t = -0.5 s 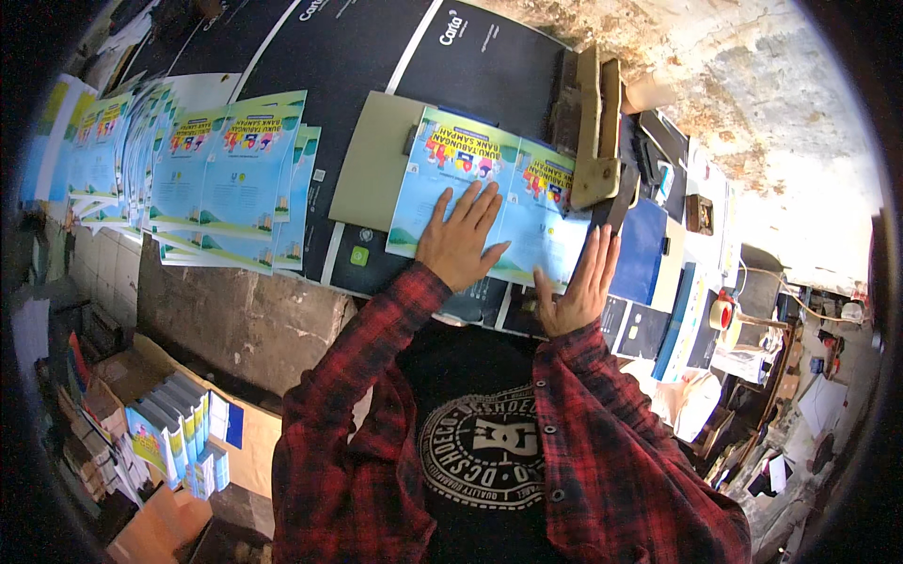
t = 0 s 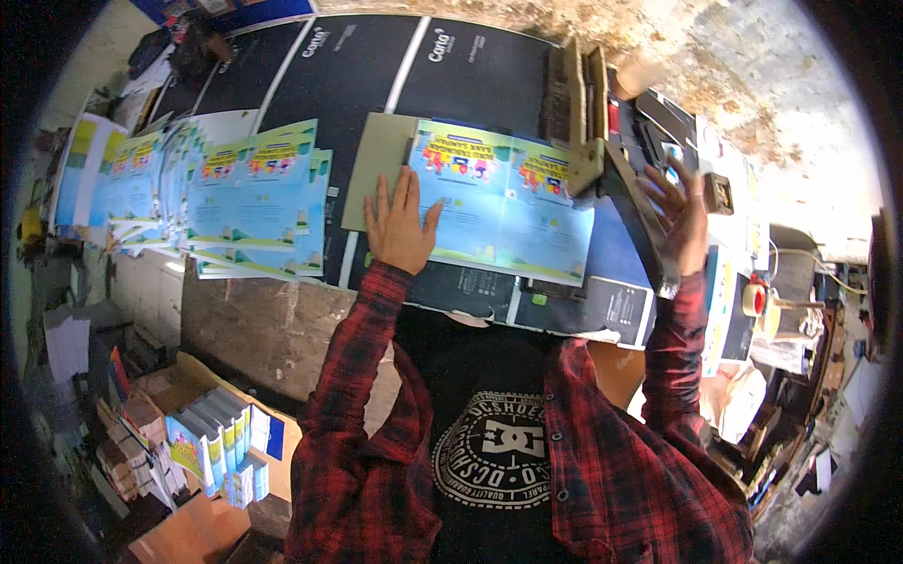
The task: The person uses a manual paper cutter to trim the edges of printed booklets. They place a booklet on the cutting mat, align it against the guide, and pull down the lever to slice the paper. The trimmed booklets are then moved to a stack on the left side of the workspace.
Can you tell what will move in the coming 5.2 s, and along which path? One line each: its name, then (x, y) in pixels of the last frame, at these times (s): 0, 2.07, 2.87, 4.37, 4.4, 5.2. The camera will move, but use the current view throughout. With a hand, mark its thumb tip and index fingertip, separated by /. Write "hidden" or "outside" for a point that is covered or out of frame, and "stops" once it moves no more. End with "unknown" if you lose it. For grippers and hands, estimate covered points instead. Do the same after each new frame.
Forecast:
light blue printed booklet: (504, 200) (747, 212) (753, 217) hidden hidden hidden
left hand: (441, 207)/(411, 175) (722, 421)/(753, 414) (747, 486)/(733, 480) (703, 467)/(732, 458) (709, 472)/(738, 462) (689, 473)/(706, 467)
right hand: (681, 189)/(662, 168) (754, 239)/(753, 246) (804, 235)/(794, 239) (795, 205)/(788, 192) (788, 209)/(780, 200) (793, 238)/(789, 222)

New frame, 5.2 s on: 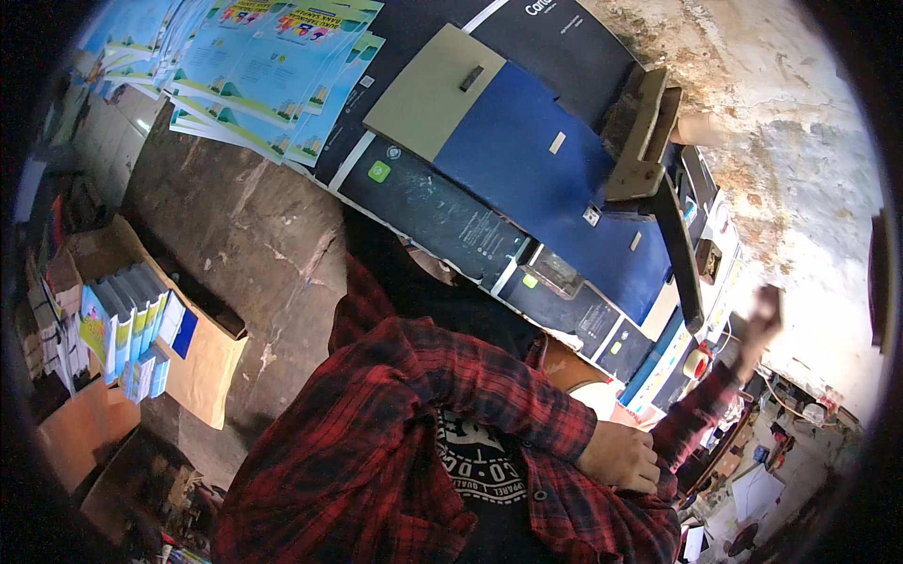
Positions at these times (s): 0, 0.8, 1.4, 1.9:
left hand: (626, 490)/(642, 489) (484, 115)/(481, 107) (478, 126)/(476, 120) (476, 121)/(469, 119)
right hand: (765, 320)/(765, 306) (443, 461)/(468, 429) (607, 347)/(609, 335) (684, 132)/(716, 138)

